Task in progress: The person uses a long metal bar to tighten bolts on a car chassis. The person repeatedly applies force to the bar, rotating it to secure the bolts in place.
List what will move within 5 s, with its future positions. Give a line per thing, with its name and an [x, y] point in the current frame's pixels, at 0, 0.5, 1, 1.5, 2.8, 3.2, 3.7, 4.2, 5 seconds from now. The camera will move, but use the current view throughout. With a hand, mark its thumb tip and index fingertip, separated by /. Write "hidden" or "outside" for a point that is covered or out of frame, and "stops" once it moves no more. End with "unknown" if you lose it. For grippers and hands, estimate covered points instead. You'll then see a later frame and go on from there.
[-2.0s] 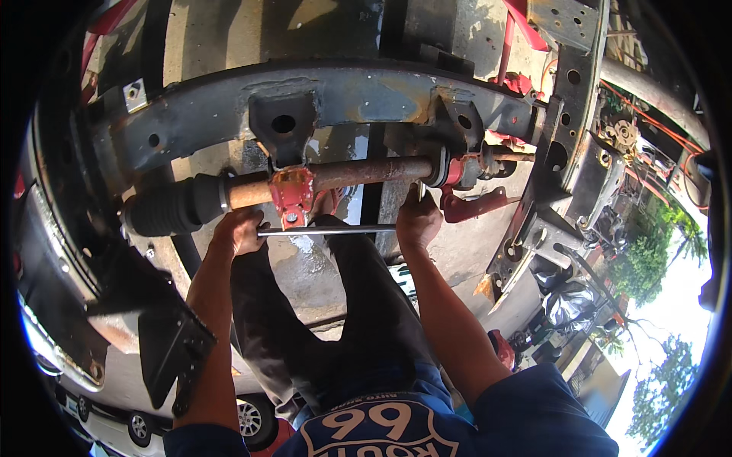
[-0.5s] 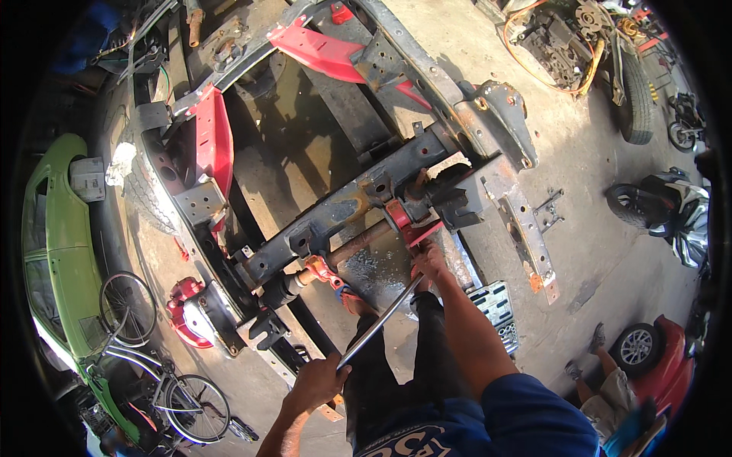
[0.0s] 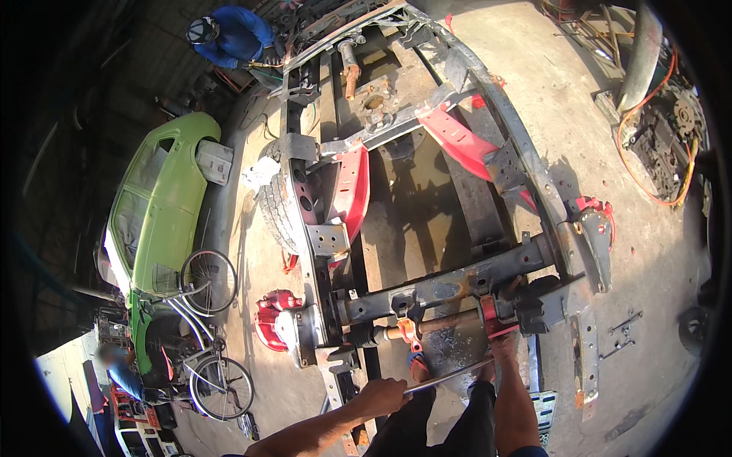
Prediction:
long metal wrench bar: [440, 379] [439, 374] [452, 372] [462, 365] [443, 384] [432, 380] [441, 379] [451, 378] [470, 363]
left hand: [412, 397]/[401, 391] [393, 386]/[389, 385] [408, 379]/[405, 375] [431, 364]/[427, 364] [410, 411]/[397, 404] [391, 393]/[382, 390] [397, 391]/[392, 388] [407, 388]/[404, 385] [439, 366]/[437, 364]
right hand: [490, 332]/[491, 327] [490, 333]/[496, 334] [496, 334]/[504, 333] [496, 333]/[504, 332] [488, 334]/[486, 332] [484, 338]/[486, 337] [493, 334]/[498, 335] [504, 333]/[514, 330] [499, 333]/[506, 329]

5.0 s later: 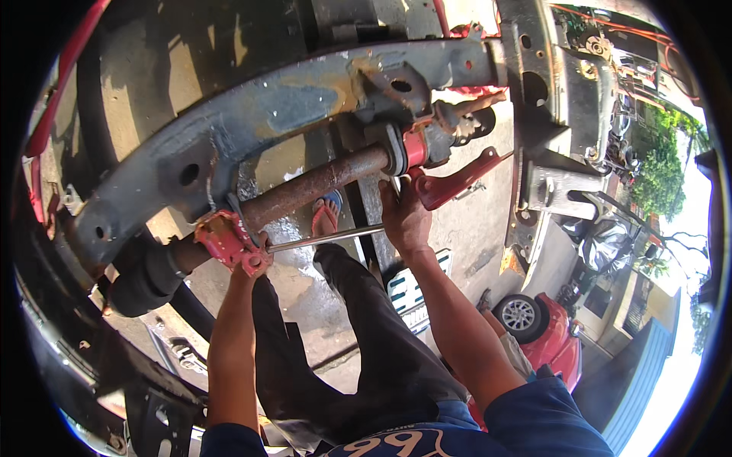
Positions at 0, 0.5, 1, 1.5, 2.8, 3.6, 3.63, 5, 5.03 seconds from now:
long metal wrench bar: [328, 238] [314, 279] [348, 336] [373, 340] [291, 288] [314, 260] [316, 258] [343, 341] [349, 343]
left hand: [268, 248]/[263, 244] [259, 322]/[249, 320] [354, 434]/[323, 441] outside [247, 353]/[232, 348] [250, 285]/[244, 277] [252, 280]/[247, 274] [359, 451]/[330, 456] outside
right hand: [387, 185]/[397, 179] [376, 202]/[379, 184] [362, 191]/[359, 178] [360, 191]/[350, 186] [332, 195]/[329, 187] [375, 188]/[384, 195] [377, 189]/[386, 200] [358, 186]/[352, 174] [358, 186]/[349, 177]

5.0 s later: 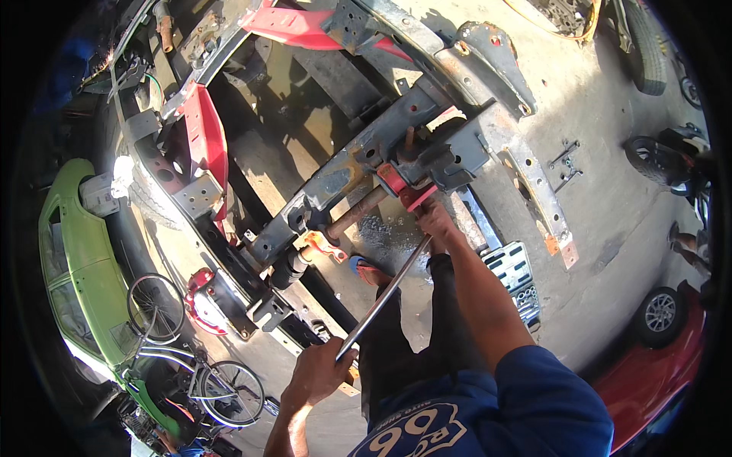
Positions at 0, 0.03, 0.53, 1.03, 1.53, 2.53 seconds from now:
long metal wrench bar: [384, 298] [384, 298] [371, 280] [387, 278] [396, 272] [399, 260]
left hand: [357, 353]/[344, 354] [358, 355]/[343, 355] [335, 326]/[321, 329] [344, 316]/[342, 319] [354, 303]/[353, 300] [369, 289]/[365, 289]
right hand: [413, 206]/[408, 200] [414, 206]/[409, 202] [407, 211]/[409, 213] [422, 201]/[427, 197] [432, 198]/[442, 194] [423, 205]/[428, 204]

